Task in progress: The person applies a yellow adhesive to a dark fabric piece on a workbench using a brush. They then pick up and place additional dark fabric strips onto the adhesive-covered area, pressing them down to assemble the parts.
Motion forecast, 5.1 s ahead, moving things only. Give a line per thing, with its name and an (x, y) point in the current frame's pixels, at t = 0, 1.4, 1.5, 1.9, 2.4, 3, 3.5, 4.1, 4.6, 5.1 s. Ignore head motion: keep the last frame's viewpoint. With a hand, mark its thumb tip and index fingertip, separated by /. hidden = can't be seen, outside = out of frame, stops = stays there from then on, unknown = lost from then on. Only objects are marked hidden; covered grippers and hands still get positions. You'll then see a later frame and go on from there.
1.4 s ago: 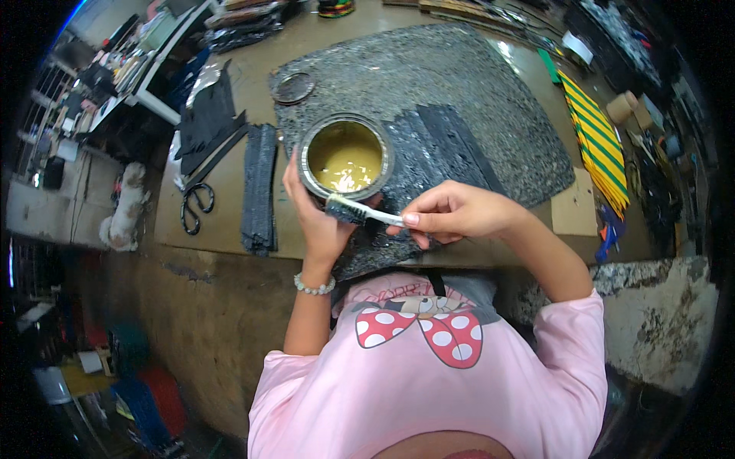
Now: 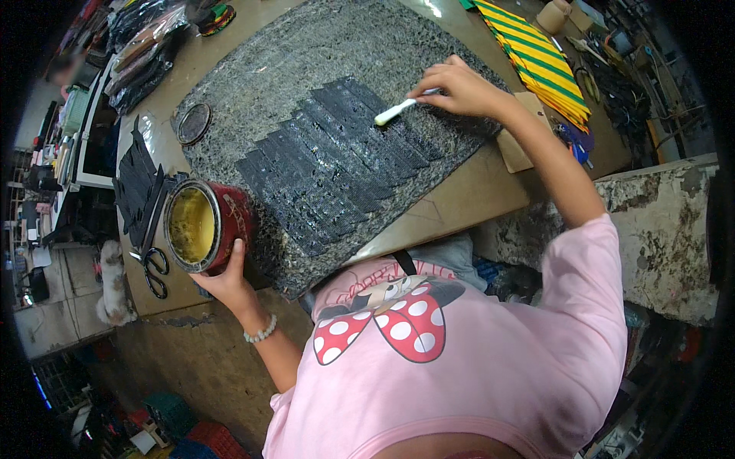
red adhesive can: (209, 226) (253, 77) (253, 77) (259, 75) (268, 84) (182, 105) stops
round can lid: (194, 123) (183, 92) (211, 64) (250, 49) (255, 63) (168, 97) stops
white-handled brush: (402, 108) (513, 148) (509, 150) (513, 144) (493, 140) (487, 46) (482, 62) (510, 69) (492, 14) (480, 86)
dark fabric strip: hidden hidden hidden hidden hidden hidden hidden (165, 173) (231, 66) (445, 86)
dark fabric strip: hidden hidden hidden hidden hidden hidden hidden hidden (236, 91) (380, 71)
left hand: (231, 238)/(187, 236) (186, 76)/(178, 72) (211, 52)/(210, 40) (281, 54)/(266, 41) (287, 59)/(271, 38) (194, 118)/(157, 98) (318, 260)/(267, 221) (170, 171)/(158, 161) (207, 50)/(210, 31) (382, 16)/(382, 22)
right hand: (432, 107)/(425, 107) (516, 165)/(502, 150) (512, 165)/(499, 149) (514, 162)/(501, 145) (501, 161)/(486, 147) (493, 59)/(499, 69) (484, 74)/(490, 80) (509, 90)/(507, 84) (478, 47)/(458, 47) (459, 115)/(458, 107)

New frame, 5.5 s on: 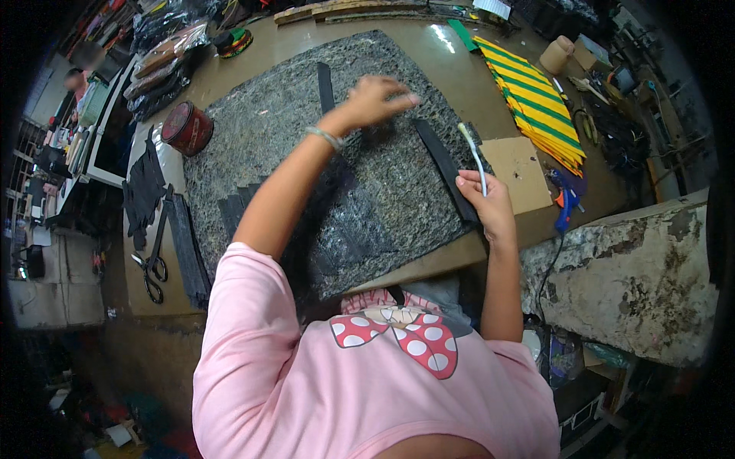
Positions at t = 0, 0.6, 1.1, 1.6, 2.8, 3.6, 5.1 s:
white-handled brush: (475, 157) (416, 198) (407, 221) (403, 224) (488, 64) (421, 216) (428, 73)
dark fabric strip: (446, 170) (379, 178) (376, 190) (373, 193) (378, 196) stops
dark fabric strip: (326, 90) (326, 90) (326, 90) (326, 90) (413, 102) (391, 194) (391, 191)
left hand: (410, 106)/(400, 88) (349, 131)/(349, 124) (348, 147)/(347, 134) (347, 147)/(346, 135) outside (365, 141)/(359, 136) (282, 85)/(282, 93)
right hand: (456, 183)/(457, 175) (411, 220)/(414, 210) (407, 241)/(412, 235) (403, 244)/(408, 233) (459, 58)/(458, 47) (424, 231)/(428, 226) (391, 118)/(390, 99)

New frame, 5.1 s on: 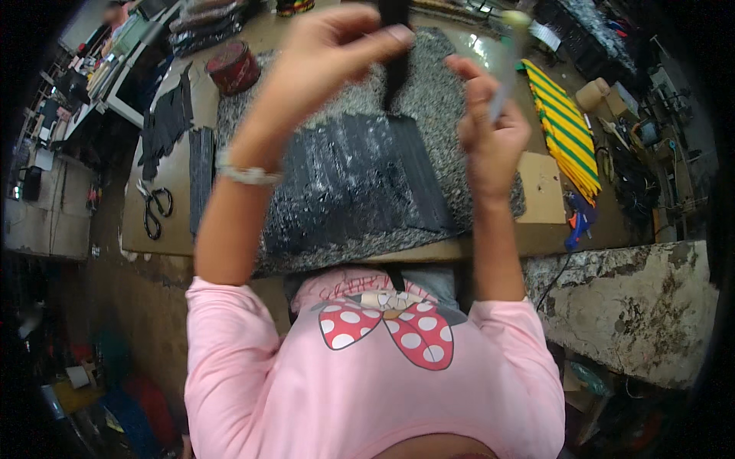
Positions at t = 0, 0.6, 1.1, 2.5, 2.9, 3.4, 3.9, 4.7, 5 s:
white-handled brush: (505, 71) (494, 203) (466, 204) (499, 198) (523, 195) (536, 173) (525, 135) (533, 165) (516, 156)
dark fabric strip: (395, 55) (461, 166) (443, 174) stops
dark fabric strip: hidden hidden hidden hidden (167, 113) (171, 96) (501, 132) (495, 141) (488, 128)
dark fabric strip: hidden hidden hidden hidden (177, 109) (181, 101) (504, 131) (503, 140) (494, 124)
left hand: (386, 36)/(377, 45) (441, 104)/(431, 107) (420, 117)/(410, 115) (397, 94)/(389, 84) (179, 115)/(168, 124) (160, 70)/(169, 66) (500, 122)/(498, 131) (497, 88)/(485, 86) (484, 62)/(472, 55)
right hand: (468, 98)/(464, 83) (487, 216)/(485, 211) (464, 217)/(465, 213) (492, 210)/(493, 213) (516, 206)/(510, 216) (527, 182)/(519, 187) (506, 133)/(504, 132) (522, 176)/(521, 177) (510, 168)/(511, 161)

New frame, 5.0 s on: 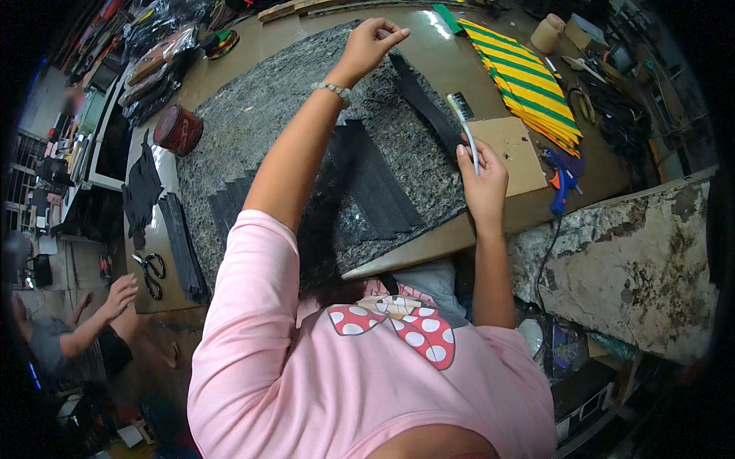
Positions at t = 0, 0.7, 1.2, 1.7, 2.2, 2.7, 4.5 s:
white-handled brush: (466, 131) (460, 147) (398, 229) (347, 257) (331, 259) (312, 273) (395, 133)
dark fabric strip: (427, 110) (426, 121) (315, 260) (269, 282) (262, 290) (254, 285) (385, 150)
left hand: (406, 40)/(395, 37) (392, 72)/(385, 71) (234, 276)/(230, 258) (203, 288)/(200, 281) (206, 303)/(199, 298) (202, 288)/(197, 283) (186, 267)/(184, 258)
right hand: (462, 146)/(463, 137) (458, 165)/(459, 158) (402, 254)/(396, 246) (349, 286)/(344, 270) (345, 277)/(346, 269) (337, 282)/(327, 265) (424, 157)/(421, 150)

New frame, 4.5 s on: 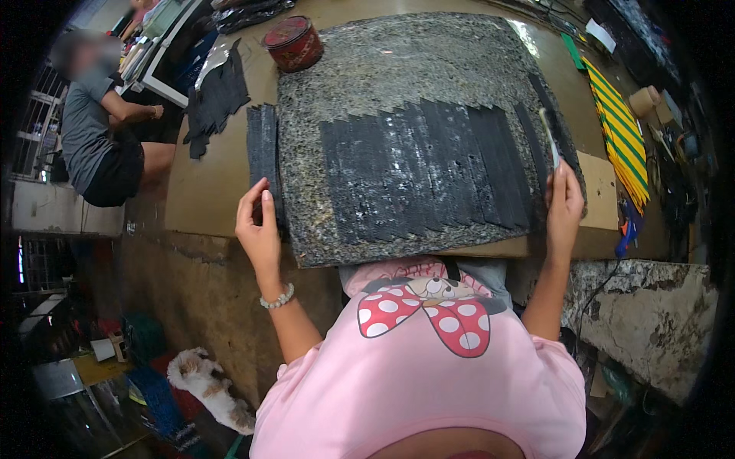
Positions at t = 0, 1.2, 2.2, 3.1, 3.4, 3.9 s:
white-handled brush: (551, 140) (465, 56) stops
left hand: (266, 191)/(265, 180) (340, 133)/(336, 120) (316, 120)/(327, 116) (351, 117)/(354, 112) (352, 125)/(352, 122) (358, 122)/(361, 117)
right hand: (555, 168)/(549, 161) (365, 125)/(367, 114) (358, 128)/(358, 116) (360, 115)/(358, 107) (392, 123)/(389, 110) (392, 119)/(395, 108)

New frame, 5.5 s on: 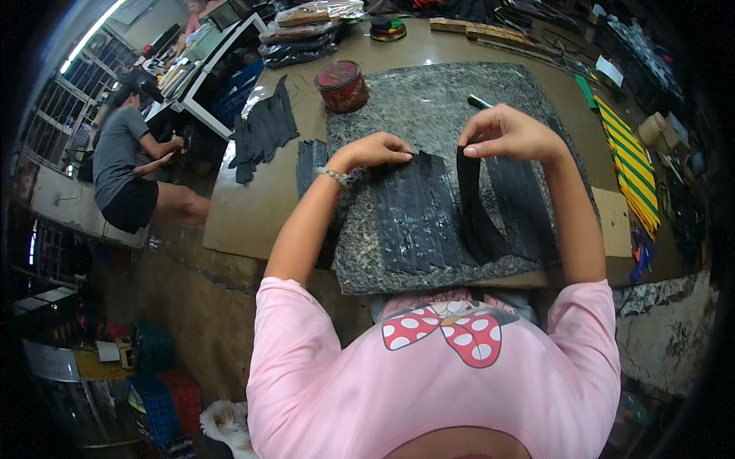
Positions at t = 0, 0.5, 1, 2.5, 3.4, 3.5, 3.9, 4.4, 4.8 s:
bunch of glue-coated dark strips: (436, 216) (427, 216) (419, 213) (417, 213) (390, 214) (395, 196) (564, 87) (591, 139) (591, 139)
dark fabric strip: (506, 204) (506, 204) (506, 204) (506, 204) (506, 204) (506, 204) (506, 204) (506, 204) (507, 183)
left hand: (409, 160)/(408, 157) (407, 160)/(407, 160) (405, 139)/(404, 149) (413, 151)/(411, 157) (316, 111)/(324, 100) (278, 135)/(290, 119) (269, 208)/(277, 193) (440, 165)/(438, 156) (495, 150)/(485, 151)
right hand: (467, 155)/(461, 148) (427, 164)/(422, 151) (410, 157)/(407, 148) (445, 144)/(443, 145) (373, 166)/(365, 158) (390, 140)/(386, 128) (601, 96)/(600, 93) (580, 176)/(569, 173) (501, 191)/(511, 172)

